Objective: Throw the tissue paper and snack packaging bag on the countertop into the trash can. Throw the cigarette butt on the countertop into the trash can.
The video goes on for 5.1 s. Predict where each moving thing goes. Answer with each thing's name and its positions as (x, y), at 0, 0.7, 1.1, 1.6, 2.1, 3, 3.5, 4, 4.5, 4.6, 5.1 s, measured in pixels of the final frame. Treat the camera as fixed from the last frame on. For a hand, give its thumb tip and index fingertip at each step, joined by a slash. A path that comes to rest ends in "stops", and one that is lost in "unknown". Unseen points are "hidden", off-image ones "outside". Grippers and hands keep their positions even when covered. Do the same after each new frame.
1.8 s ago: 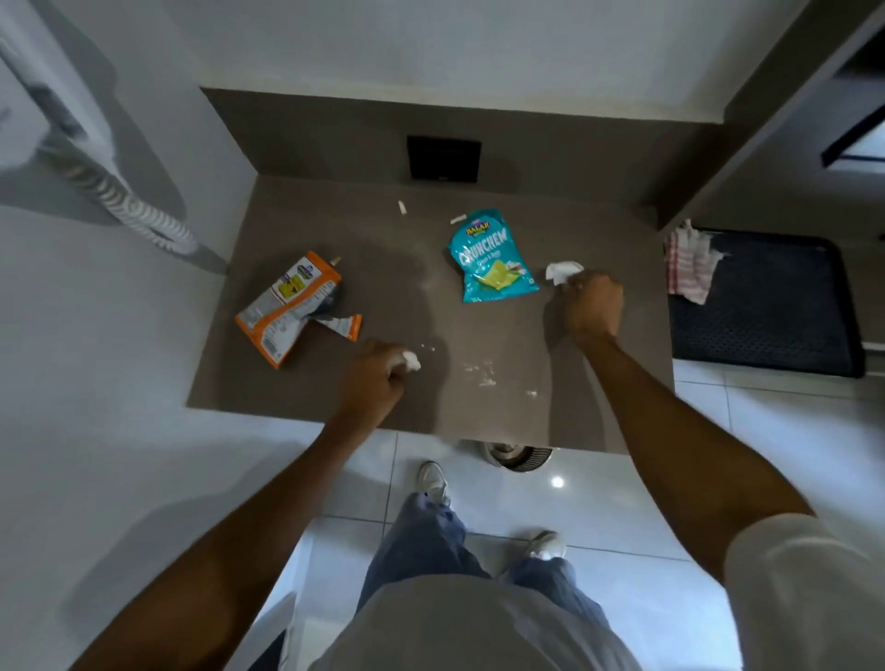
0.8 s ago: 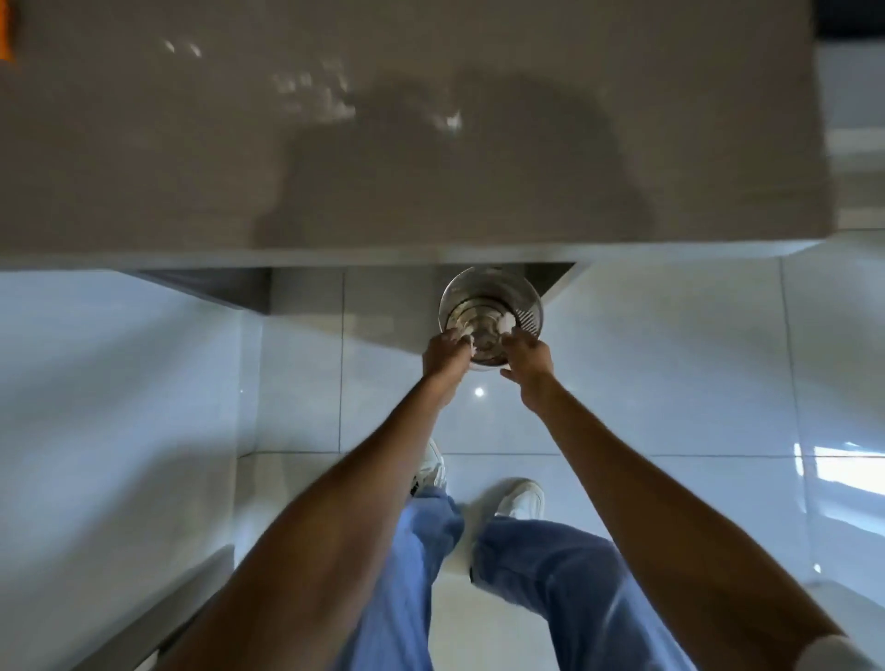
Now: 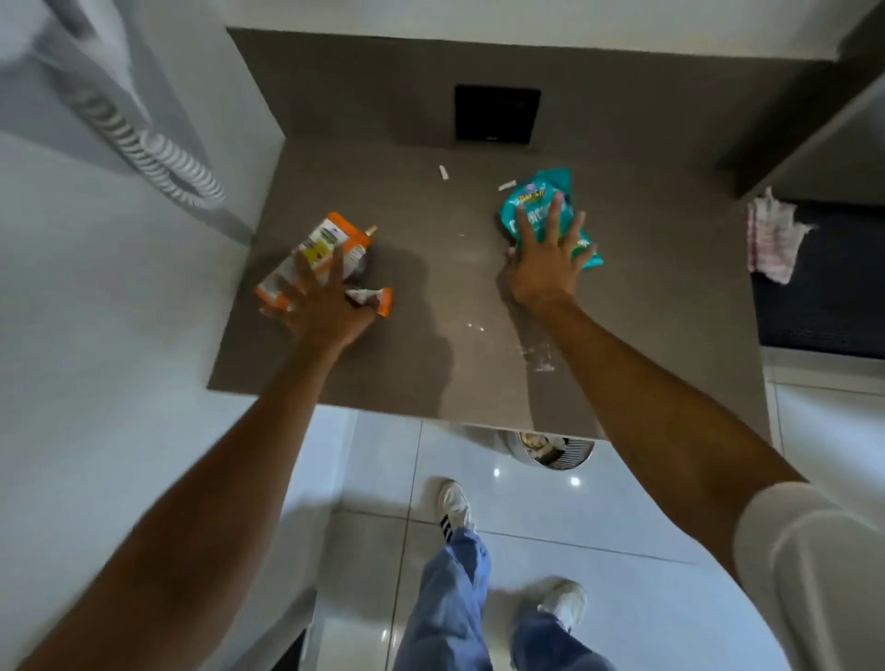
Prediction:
orange and white snack bag: (315, 259) (488, 378) (580, 540) (543, 451) (543, 442) stops
teal snack bag: (548, 214) (530, 371) (606, 502) (558, 425) (571, 441) stops
short yellowish cigarette butt: (371, 230) (371, 230) (371, 230) (371, 230) (371, 230) (386, 230) (420, 223) hidden hidden hidden hidden
white cigarette butt: (444, 172) (444, 172) (444, 172) (444, 172) (444, 172) (444, 172) (502, 297) (590, 487) hidden hidden hidden
left hand: (380, 298)/(340, 255) (486, 432)/(493, 410) (594, 580)/(591, 534) (553, 417)/(562, 428) (543, 515)/(536, 472) (375, 224)/(380, 221) (409, 232)/(419, 216) (551, 463)/(578, 440) (563, 439)/(560, 438) (557, 436)/(559, 438) (668, 442)/(645, 391)
right hand: (514, 253)/(525, 212) (524, 423)/(539, 388) (593, 557)/(602, 537) (548, 419)/(545, 430) (584, 520)/(583, 477) (510, 195)/(504, 199) (455, 183)/(450, 184) (589, 485)/(578, 462) (590, 429)/(569, 427) (595, 429)/(566, 426) (704, 467)/(692, 440)

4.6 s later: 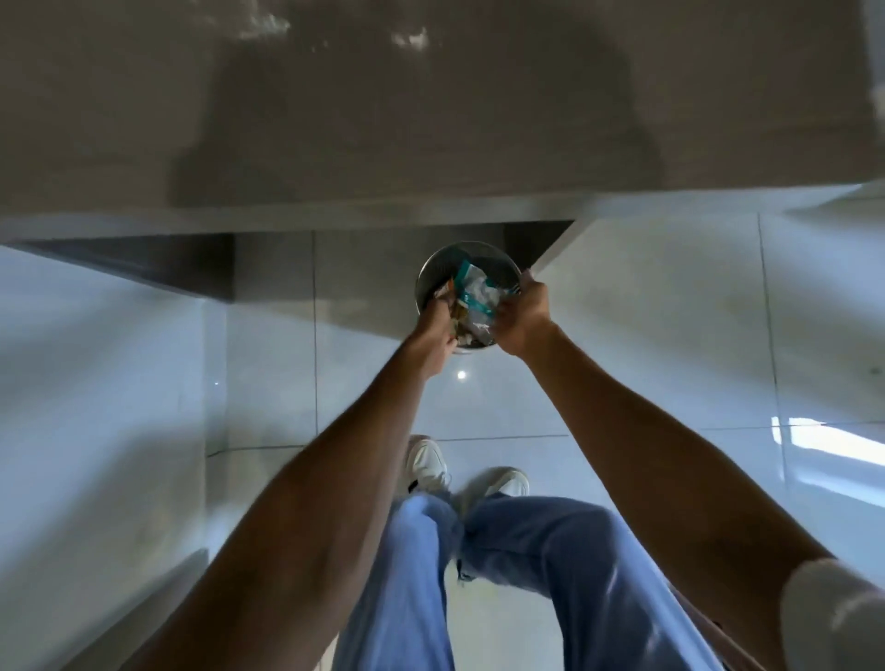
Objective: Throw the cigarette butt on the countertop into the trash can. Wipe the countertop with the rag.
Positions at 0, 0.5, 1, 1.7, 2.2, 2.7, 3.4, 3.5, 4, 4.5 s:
round metal trash can: (470, 293) (470, 293) (470, 293) (470, 293) (470, 293) (465, 300) (254, 352) (231, 343) (184, 342) (137, 367)
red and white striped rag: outside outside outside outside (646, 1) (638, 1) outside (615, 30) outside (227, 94)
left hand: (459, 295)/(468, 300) (583, 16)/outside outside outside (455, 423)/(413, 351) (448, 312)/(413, 296) (217, 372)/(208, 348) (191, 359)/(180, 328) (116, 351)/(113, 310) (94, 401)/(88, 370)
right hand: (517, 276)/(473, 278) (735, 133)/(683, 39) outside outside (506, 403)/(511, 337) (497, 322)/(512, 306) outside outside outside (19, 89)/outside

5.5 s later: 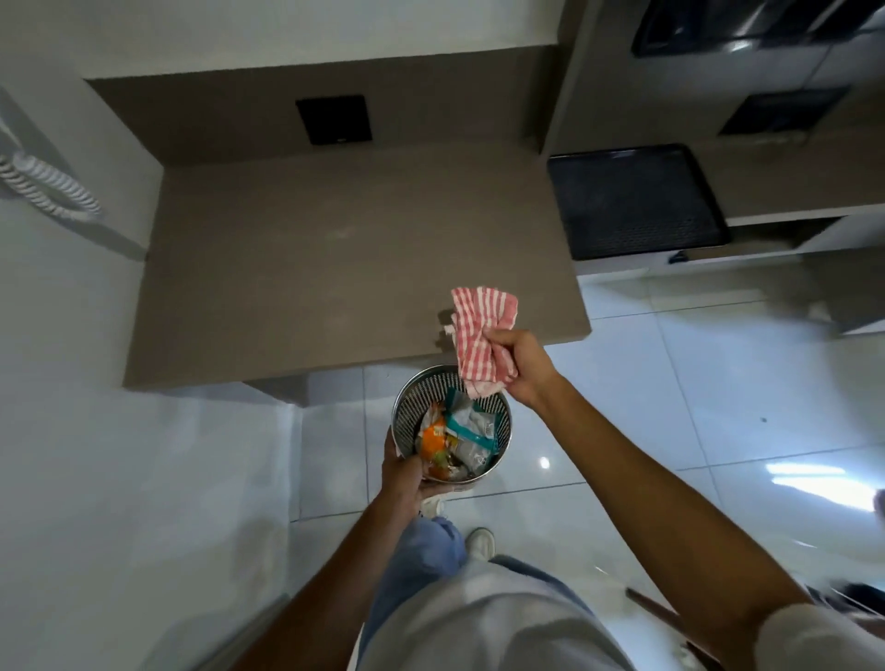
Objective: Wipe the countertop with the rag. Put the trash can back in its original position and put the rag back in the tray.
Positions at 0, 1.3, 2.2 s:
round metal trash can: (451, 425) (493, 394) (557, 341)
red and white striped rag: (483, 336) (487, 249) (518, 272)
left hand: (434, 436)/(416, 428) (485, 405)/(473, 395) (549, 243)/(558, 233)
right hand: (481, 339)/(469, 331) (521, 400)/(525, 396) (570, 228)/(572, 211)

